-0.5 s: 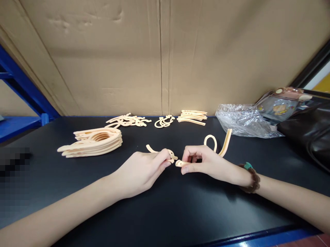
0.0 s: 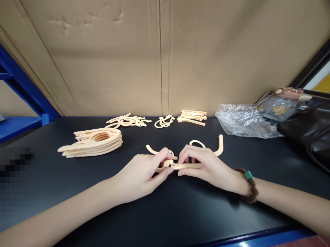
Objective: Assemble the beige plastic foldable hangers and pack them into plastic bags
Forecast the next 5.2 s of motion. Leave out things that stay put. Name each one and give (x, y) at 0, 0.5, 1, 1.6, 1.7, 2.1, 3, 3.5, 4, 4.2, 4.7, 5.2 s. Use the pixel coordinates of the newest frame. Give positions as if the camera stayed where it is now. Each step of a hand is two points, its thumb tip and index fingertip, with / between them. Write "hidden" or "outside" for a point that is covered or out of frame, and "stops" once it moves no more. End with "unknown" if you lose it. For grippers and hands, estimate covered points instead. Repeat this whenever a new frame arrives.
beige foldable hanger body with hook: (205, 157) (204, 154) (203, 153) (202, 153) (201, 154) (202, 154) (199, 154) (199, 154) (201, 158) (199, 157) (206, 156) (200, 156)
beige notched hanger end piece: (165, 165) (163, 165) (161, 172) (166, 174) (166, 174) (169, 174) (169, 175) hidden hidden hidden (153, 141) (174, 149)
left hand: (172, 168)/(169, 168) (165, 169)/(167, 169) (169, 177)/(160, 179) (178, 180)/(166, 181) (177, 179)/(165, 181) (178, 177)/(165, 182) (175, 178)/(170, 176) (169, 171)/(159, 173) (173, 177)/(156, 176) (175, 186)/(163, 177) (166, 160)/(164, 148) (171, 165)/(171, 153)
right hand: (178, 173)/(182, 168) (178, 170)/(182, 168) (179, 177)/(182, 172) (178, 178)/(179, 173) (178, 177)/(178, 174) (178, 178)/(180, 175) (176, 178)/(178, 174) (178, 173)/(180, 175) (178, 177)/(179, 178) (178, 179)/(181, 177) (181, 163)/(184, 165) (179, 170)/(183, 169)

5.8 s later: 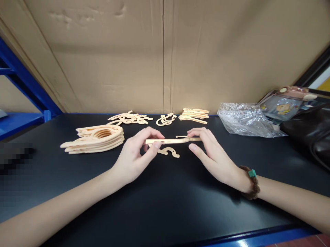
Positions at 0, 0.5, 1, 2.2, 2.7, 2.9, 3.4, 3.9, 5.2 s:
beige foldable hanger body with hook: (185, 140) (178, 144) (170, 160) (170, 163) (161, 163) (154, 170) (148, 170) (157, 166) (146, 153)
beige notched hanger end piece: (164, 151) (164, 151) (164, 151) (164, 151) (164, 148) (165, 145) (170, 143) (192, 138) (190, 157)
left hand: (161, 141)/(162, 141) (147, 124)/(152, 128) (163, 137)/(161, 132) (158, 129)/(157, 135) (161, 138)/(162, 138) (162, 139)/(153, 150) (158, 142)/(155, 140) (177, 175)/(177, 166) (175, 170)/(174, 167)
right hand: (190, 145)/(188, 139) (187, 152)/(179, 145) (184, 169)/(171, 165) (184, 168)/(174, 167) (180, 178)/(172, 158) (181, 166)/(175, 151) (184, 152)/(181, 150) (195, 143)/(185, 142) (184, 161)/(185, 159)

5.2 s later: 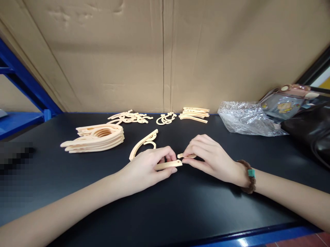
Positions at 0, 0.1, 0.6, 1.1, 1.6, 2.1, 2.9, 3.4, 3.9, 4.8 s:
beige foldable hanger body with hook: (145, 152) (145, 152) (143, 149) (139, 151) (139, 153) (140, 153) (136, 154) stops
beige notched hanger end piece: (190, 156) (190, 156) (193, 150) (192, 157) (189, 161) (186, 164) (189, 158) (188, 159) (188, 167) (176, 148)
left hand: (175, 169)/(174, 166) (177, 167)/(176, 165) (178, 160)/(175, 159) (177, 162)/(182, 152) (178, 164)/(181, 161) (177, 167)/(179, 160) (178, 167)/(176, 169) (179, 166)/(174, 170) (178, 164)/(175, 167) (169, 159)/(178, 162)
right hand: (184, 159)/(185, 158) (184, 159)/(185, 159) (188, 153)/(186, 153) (186, 163)/(183, 161) (187, 168)/(185, 167) (185, 168)/(183, 166) (181, 168)/(187, 158) (181, 172)/(186, 157) (183, 173)/(186, 163) (182, 171)/(180, 162)

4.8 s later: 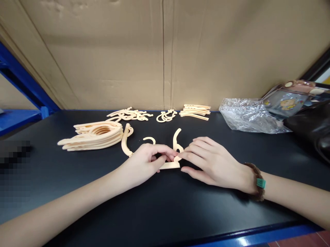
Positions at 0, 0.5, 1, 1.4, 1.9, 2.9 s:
beige foldable hanger body with hook: (137, 152) (137, 154) (147, 161) (145, 156) (150, 155) (160, 157)
left hand: (170, 157)/(179, 160) (163, 145)/(171, 144) (147, 131)/(151, 124) (142, 130)/(146, 123) (145, 131)/(149, 125) (156, 140)/(155, 126)
right hand: (184, 169)/(181, 160) (182, 174)/(178, 163) (183, 169)/(187, 164) (190, 156)/(180, 153) (187, 158)/(179, 157) (186, 155)/(181, 156)

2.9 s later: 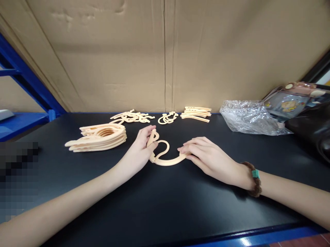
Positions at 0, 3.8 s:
beige foldable hanger body with hook: (161, 158) (95, 159)
left hand: (158, 141)/(157, 128) (135, 110)/(138, 111)
right hand: (187, 156)/(182, 157) (185, 163)/(175, 151)

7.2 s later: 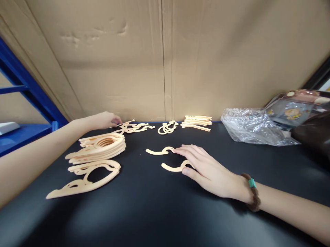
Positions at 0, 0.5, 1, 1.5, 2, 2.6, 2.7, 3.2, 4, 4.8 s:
beige notched hanger end piece: (162, 152) (168, 154) (167, 154) (169, 155) (176, 160) stops
beige plastic hanger hook: hidden hidden hidden hidden (164, 131) (169, 136) (171, 144) (163, 144) (168, 173) (166, 169)
beige curved hanger arm: hidden hidden hidden hidden hidden (198, 119) (198, 119) (195, 122) (185, 155) (185, 155)
beige curved hanger arm: hidden hidden hidden hidden hidden (199, 117) (199, 118) (197, 120) (185, 141) (187, 143)
left hand: (117, 124)/(121, 125) (113, 124)/(119, 124) (117, 122)/(120, 121) (119, 123)/(121, 125) (161, 135)/(160, 134) (163, 140)/(162, 142) (166, 148)/(165, 151) (182, 173)/(180, 157) (170, 160)/(170, 161) (157, 156)/(169, 154)
right hand: (182, 171)/(174, 153) (184, 164)/(177, 156) (184, 165)/(177, 159) (184, 166)/(177, 156) (192, 151)/(187, 147) (206, 119)/(205, 115) (205, 119)/(204, 115) (203, 117)/(203, 119) (196, 146)/(195, 149) (199, 143)/(197, 144)

